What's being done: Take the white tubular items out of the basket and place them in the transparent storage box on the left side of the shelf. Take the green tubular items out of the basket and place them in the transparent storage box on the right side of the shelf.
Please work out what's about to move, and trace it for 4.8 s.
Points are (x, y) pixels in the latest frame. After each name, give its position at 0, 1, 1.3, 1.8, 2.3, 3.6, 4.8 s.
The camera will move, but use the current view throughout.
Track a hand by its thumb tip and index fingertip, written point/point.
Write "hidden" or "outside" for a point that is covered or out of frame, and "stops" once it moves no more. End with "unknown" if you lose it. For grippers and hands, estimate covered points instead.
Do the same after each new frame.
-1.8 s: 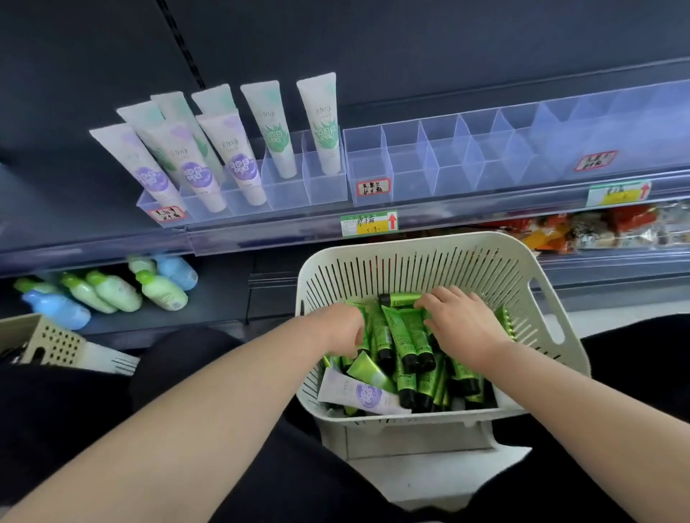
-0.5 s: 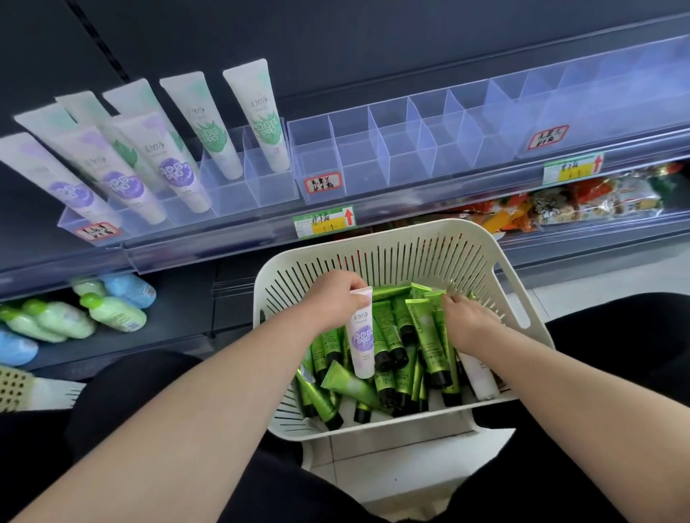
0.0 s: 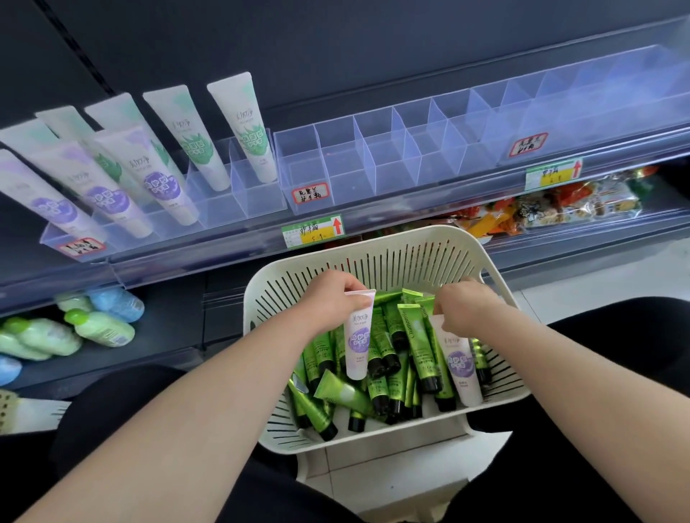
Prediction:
white tube with purple label: (358, 334) (172, 187) (159, 145) (210, 171) (219, 192) (201, 168) (201, 168)
white tube with purple label: (458, 359) (225, 127) (235, 161) (243, 157) stops
left hand: (370, 297)/(369, 296) (105, 127)/(127, 125) (84, 83)/(111, 83) (161, 118)/(185, 112) (179, 117)/(195, 83) (342, 314)/(344, 300) (360, 333)/(351, 318)
right hand: (453, 313)/(442, 308) (247, 97)/(216, 67) (245, 140)/(211, 104) (259, 124)/(226, 84) (290, 146)/(257, 98) (421, 317)/(400, 292) (410, 279)/(395, 273)

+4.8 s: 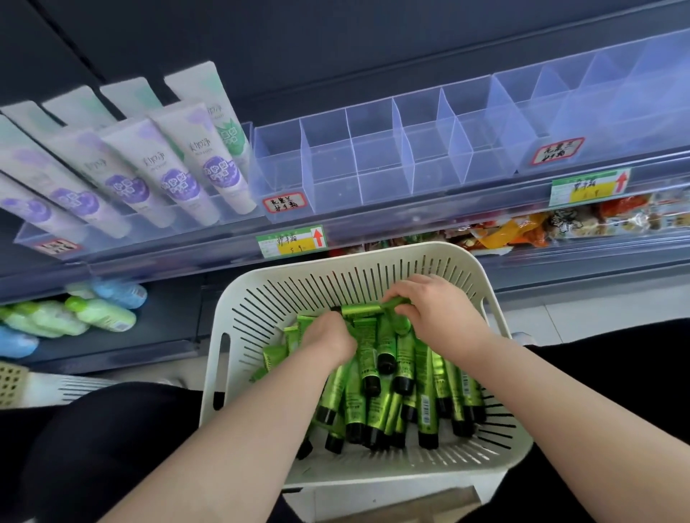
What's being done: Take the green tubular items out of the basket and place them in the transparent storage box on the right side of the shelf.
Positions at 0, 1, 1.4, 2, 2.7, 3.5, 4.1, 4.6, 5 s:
green tube with black cap: hidden (365, 67) (377, 10) (416, 63) stops
green tube with black cap: (399, 316) (469, 62) (437, 86) (437, 92) (442, 88) (443, 73) stops
left hand: (345, 349)/(339, 330) (329, 36)/outside outside (406, 22)/(427, 13) (392, 27)/outside (352, 301)/(358, 284) (364, 321)/(369, 309) (380, 324)/(380, 312) (388, 326)/(390, 317)
right hand: (396, 303)/(381, 294) outside (460, 27)/(431, 16) (476, 15)/outside (475, 43)/(453, 14) (436, 315)/(404, 293) (415, 358)/(405, 329) (412, 352)/(416, 304) (441, 330)/(427, 325)

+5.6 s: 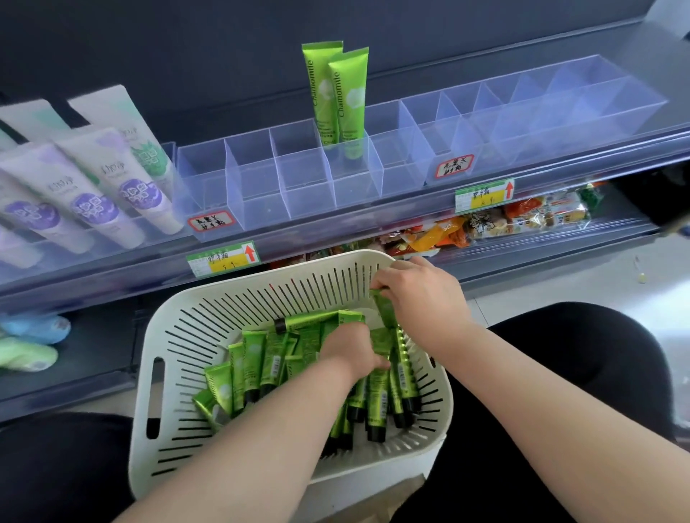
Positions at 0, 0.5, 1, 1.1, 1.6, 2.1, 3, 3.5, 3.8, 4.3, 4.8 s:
green tube with black cap: (351, 324) (350, 350) (344, 339) (332, 327) (244, 156) (272, 78) (265, 102) stops
green tube with black cap: (385, 308) (383, 305) (376, 310) (369, 302) (332, 161) (326, 106) (293, 107) (297, 124) (294, 117) stops
left hand: (390, 360)/(366, 346) (357, 333)/(341, 313) (347, 316)/(338, 308) (336, 300)/(330, 291) (228, 114)/(227, 98) (256, 41)/(263, 32) (228, 86)/(224, 46) (220, 100)/(225, 65) (234, 158)/(243, 126) (278, 311)/(287, 287) (267, 341)/(269, 320)
right hand: (389, 289)/(371, 286) (391, 289)/(374, 283) (370, 282)/(361, 282) (364, 273)/(353, 271) (331, 91)/(312, 91) (326, 24)/(309, 27) (288, 32)/(266, 35) (292, 66)/(267, 53) (307, 142)/(282, 125) (339, 312)/(317, 304) (313, 357)/(318, 350)

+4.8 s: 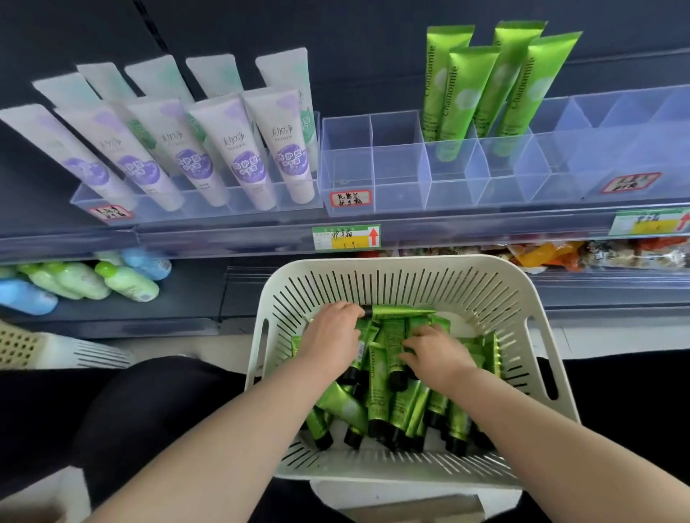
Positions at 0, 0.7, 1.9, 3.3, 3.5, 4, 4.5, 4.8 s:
green tube with black cap: hidden hidden (422, 354) (394, 73) (393, 91) (390, 92) (381, 90) (381, 90)
green tube with black cap: hidden (422, 344) (461, 349) (489, 118) (491, 111) (463, 82) (409, 96) (402, 112)
left hand: (361, 326)/(364, 305) (369, 330)/(374, 310) (425, 366)/(406, 361) (385, 13)/(399, 2) (385, 38)/(396, 32) (368, 38)/outside (344, 102)/(367, 80) (341, 115)/(370, 94)
right hand: (401, 352)/(403, 346) (427, 367)/(439, 319) (461, 320)/(457, 304) (519, 40)/(498, 25) (525, 32)/(500, 24) (494, 4)/outside (418, 34)/(405, 28) (417, 54)/(396, 42)

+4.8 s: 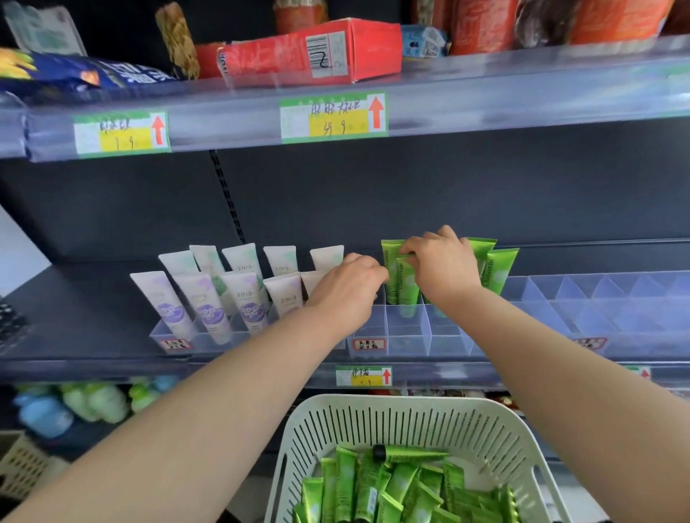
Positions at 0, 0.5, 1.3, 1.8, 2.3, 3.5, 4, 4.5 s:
green tube with black cap: hidden hidden hidden hidden (403, 477) (393, 379) (370, 268) (369, 268)
green tube with black cap: hidden outside outside outside (462, 503) (457, 395) (435, 296) (429, 289)
left hand: (366, 288)/(386, 276) (381, 352)/(394, 336) (386, 498)/(394, 478) (374, 493)/(381, 474) (381, 509)/(401, 479) (385, 333)/(394, 338) (362, 226)/(373, 230) (360, 231)/(371, 234)
right hand: (416, 254)/(402, 245) (424, 323)/(413, 309) outside/(449, 512) outside/(450, 522) (451, 475)/(443, 463) (454, 355)/(441, 338) (436, 263)/(426, 249) (434, 261)/(423, 249)

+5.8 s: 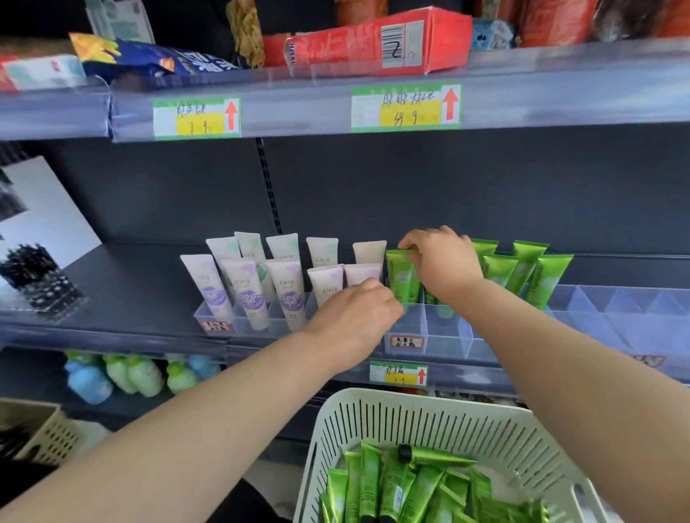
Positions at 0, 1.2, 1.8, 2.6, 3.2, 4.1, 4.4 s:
green tube with black cap: hidden hidden hidden (455, 515) outside (418, 281) (406, 296)
green tube with black cap: outside outside outside (543, 495) (540, 516) (515, 327) (506, 311)
left hand: (371, 315)/(398, 308) (389, 481)/(400, 466) (401, 485)/(410, 468) (439, 511)/(451, 496) (435, 506)/(436, 483) (418, 249)/(426, 241) (399, 264)/(415, 260)
right hand: (416, 250)/(403, 243) (469, 494)/(454, 471) outside/(460, 500) (499, 469)/(483, 455) (493, 478)/(480, 462) (475, 279)/(464, 262) (472, 269)/(461, 254)

